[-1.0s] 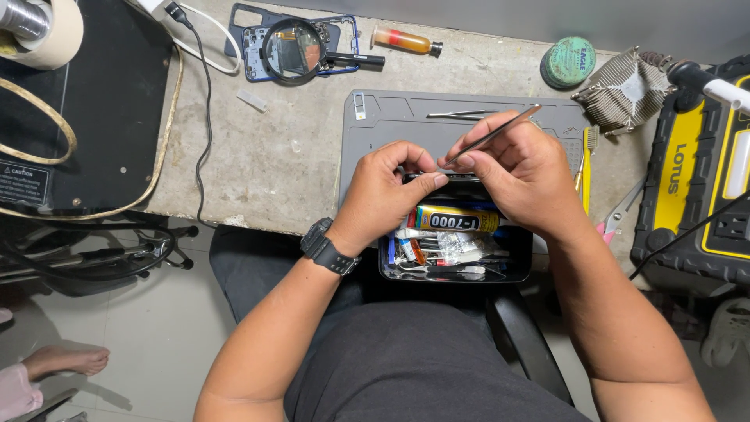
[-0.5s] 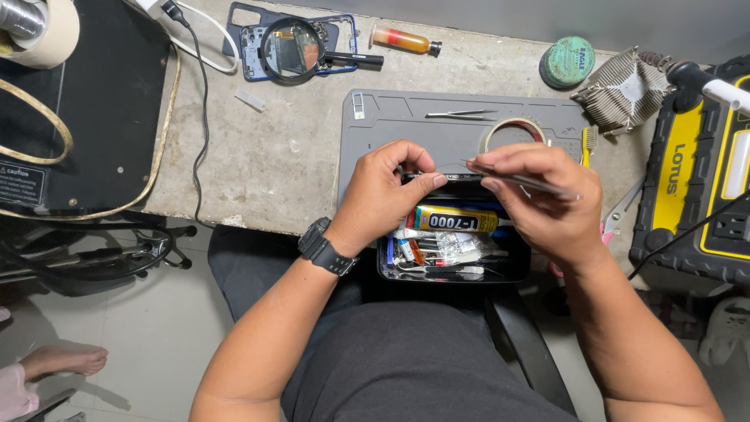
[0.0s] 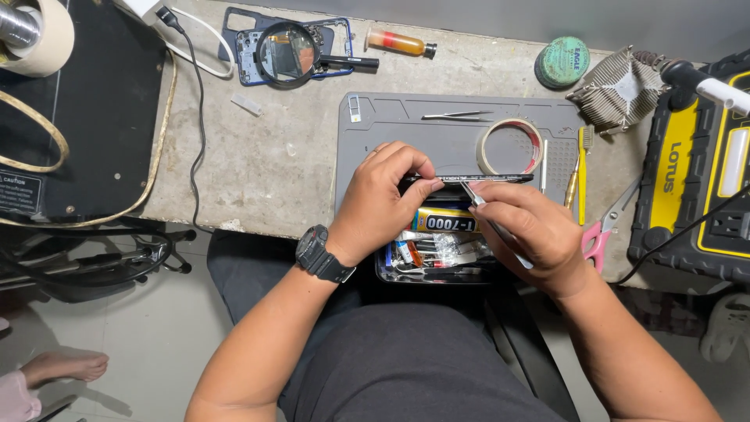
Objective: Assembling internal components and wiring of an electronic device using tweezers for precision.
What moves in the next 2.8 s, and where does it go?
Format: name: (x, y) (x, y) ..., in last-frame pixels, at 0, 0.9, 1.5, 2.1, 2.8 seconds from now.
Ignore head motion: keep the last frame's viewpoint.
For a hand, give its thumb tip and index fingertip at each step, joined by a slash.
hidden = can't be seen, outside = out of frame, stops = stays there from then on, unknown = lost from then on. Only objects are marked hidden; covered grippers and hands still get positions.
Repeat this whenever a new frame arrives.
black smartphone: (468, 179) (459, 185) (453, 180) (445, 182) (459, 181)
metal tweezers: (495, 224) (501, 150) (480, 159) (487, 164) (515, 172)
left hand: (436, 180)/(430, 177) (439, 194)/(425, 194) (429, 195)/(417, 187) (420, 197)/(410, 184) (421, 197)/(415, 184)
right hand: (478, 212)/(475, 211) (471, 169)/(470, 154) (463, 169)/(461, 160) (471, 179)/(469, 169) (501, 184)/(497, 176)

